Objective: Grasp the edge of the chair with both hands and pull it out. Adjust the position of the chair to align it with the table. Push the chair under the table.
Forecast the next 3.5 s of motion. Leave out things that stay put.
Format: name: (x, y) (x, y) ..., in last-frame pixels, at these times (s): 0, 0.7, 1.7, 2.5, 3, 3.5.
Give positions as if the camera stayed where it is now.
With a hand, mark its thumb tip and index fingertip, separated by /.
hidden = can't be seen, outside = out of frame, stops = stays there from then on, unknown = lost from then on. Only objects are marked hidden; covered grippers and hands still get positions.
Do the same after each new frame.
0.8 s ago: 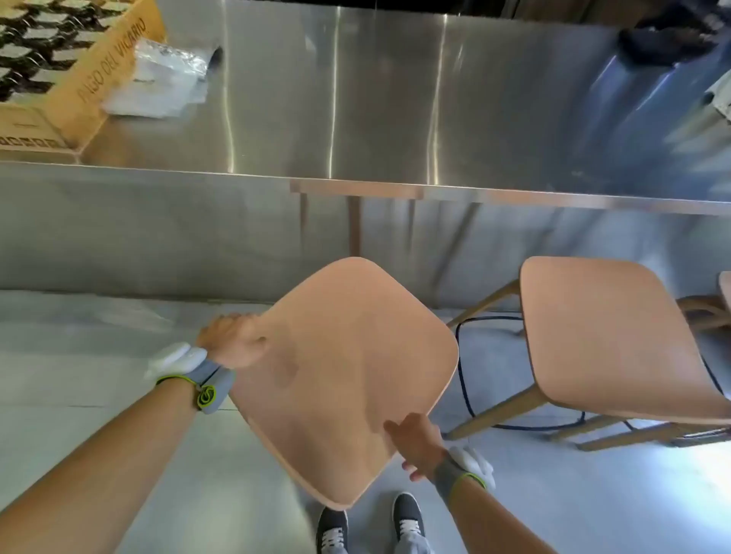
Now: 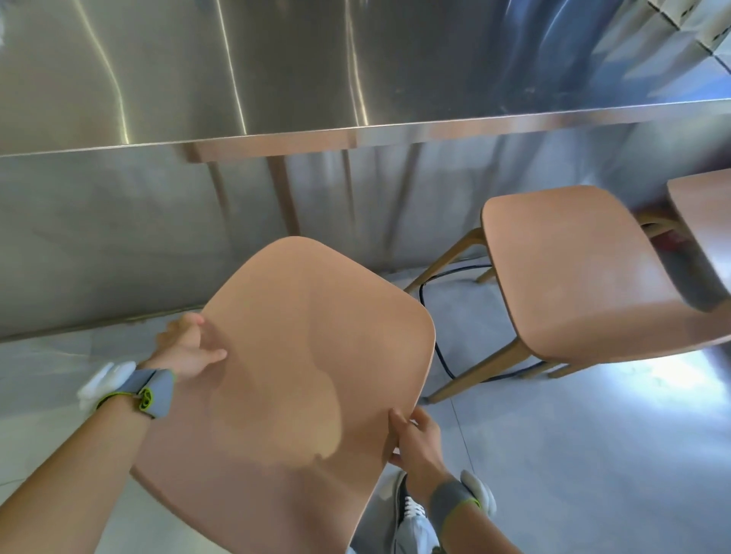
tan chair with wooden legs: (291, 400) (301, 397) (348, 334) (360, 322) (360, 313) (365, 312)
left hand: (222, 358)/(199, 327) (232, 357)/(207, 317) (286, 347)/(241, 334) (306, 341)/(258, 328) (335, 351)/(303, 324) (369, 392)/(347, 398)
right hand: (393, 414)/(386, 415) (398, 410)/(390, 405) (435, 291)/(430, 293) (442, 279)/(442, 283) (416, 306)/(426, 271) (472, 364)/(471, 373)

